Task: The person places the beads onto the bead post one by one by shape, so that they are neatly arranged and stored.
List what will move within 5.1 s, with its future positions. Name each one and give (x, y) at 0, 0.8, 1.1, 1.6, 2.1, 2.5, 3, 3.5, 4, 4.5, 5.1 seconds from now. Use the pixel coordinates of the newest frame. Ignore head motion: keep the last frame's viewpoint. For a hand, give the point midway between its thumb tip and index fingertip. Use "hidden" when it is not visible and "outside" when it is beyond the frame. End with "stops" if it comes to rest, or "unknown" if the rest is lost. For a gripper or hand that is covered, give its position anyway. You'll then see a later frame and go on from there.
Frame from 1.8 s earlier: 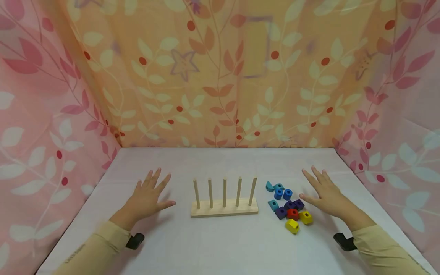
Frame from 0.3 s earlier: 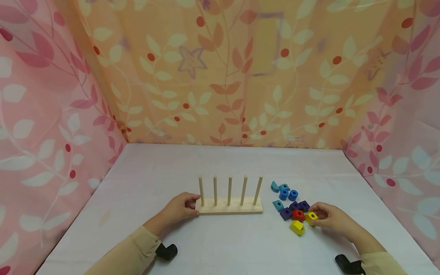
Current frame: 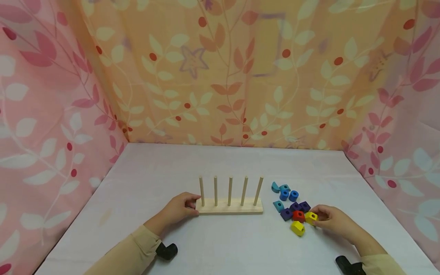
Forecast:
yellow pentagonal bead: (311, 218) (312, 196) (297, 179) (263, 165) (232, 163) (212, 167) (205, 169) (204, 172) (205, 176) (205, 178) (206, 191)
right hand: (311, 221) (311, 196) (297, 179) (263, 166) (232, 165) (211, 169) (204, 171) (205, 173) (206, 180) (205, 182) (207, 194)

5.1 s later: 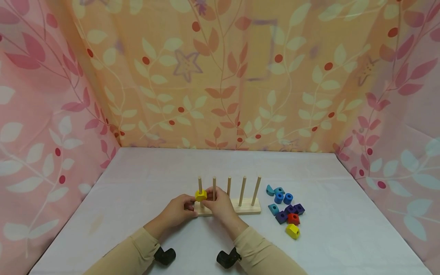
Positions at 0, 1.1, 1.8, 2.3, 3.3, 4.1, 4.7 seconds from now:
red pentagonal bead: (293, 219) (293, 219) (293, 219) (293, 219) (293, 219) (293, 217) (287, 183)
right hand: (202, 198) (204, 205) (209, 191) (235, 185) (298, 213) (295, 221) (287, 185)

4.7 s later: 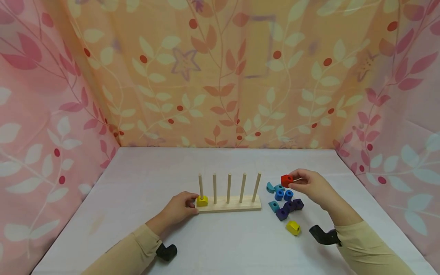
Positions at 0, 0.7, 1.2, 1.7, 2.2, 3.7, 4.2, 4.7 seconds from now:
red pentagonal bead: (287, 180) (237, 162) (211, 165) (201, 169) (200, 175) (202, 194) stops
right hand: (287, 182) (237, 163) (211, 167) (200, 171) (200, 175) (204, 195) (208, 191) (216, 192)

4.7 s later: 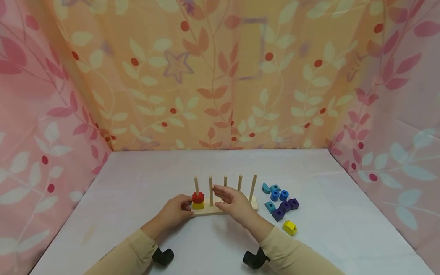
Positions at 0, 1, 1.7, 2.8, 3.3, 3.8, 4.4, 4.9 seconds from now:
yellow pentagonal bead: (289, 228) (289, 228) (290, 226) (287, 202) (265, 178) (223, 172) (199, 171) (196, 174)
right hand: (212, 195) (273, 202) (287, 227) (284, 205) (262, 182) (221, 175) (197, 171) (194, 173)

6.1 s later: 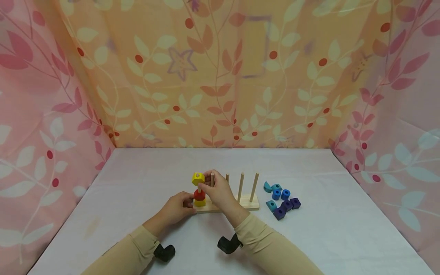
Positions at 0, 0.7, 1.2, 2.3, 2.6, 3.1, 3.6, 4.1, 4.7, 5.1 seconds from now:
yellow pentagonal bead: (198, 179) (199, 189) stops
purple square bead: (279, 214) (279, 214) (279, 214) (279, 214) (279, 214) (278, 213) (276, 218) (275, 219) (261, 185) (241, 172)
right hand: (199, 181) (199, 190) (204, 186) (268, 188) (284, 196) (281, 210) (275, 220) (275, 220) (260, 186) (240, 172)

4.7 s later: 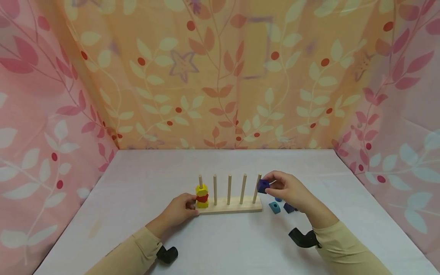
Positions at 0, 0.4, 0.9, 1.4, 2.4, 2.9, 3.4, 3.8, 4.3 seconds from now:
purple square bead: (263, 186) (243, 173) (220, 170) (214, 172) (215, 186) (215, 191) (215, 198) stops
right hand: (263, 187) (242, 173) (219, 169) (214, 171) (217, 183) (215, 193) (217, 199) stops

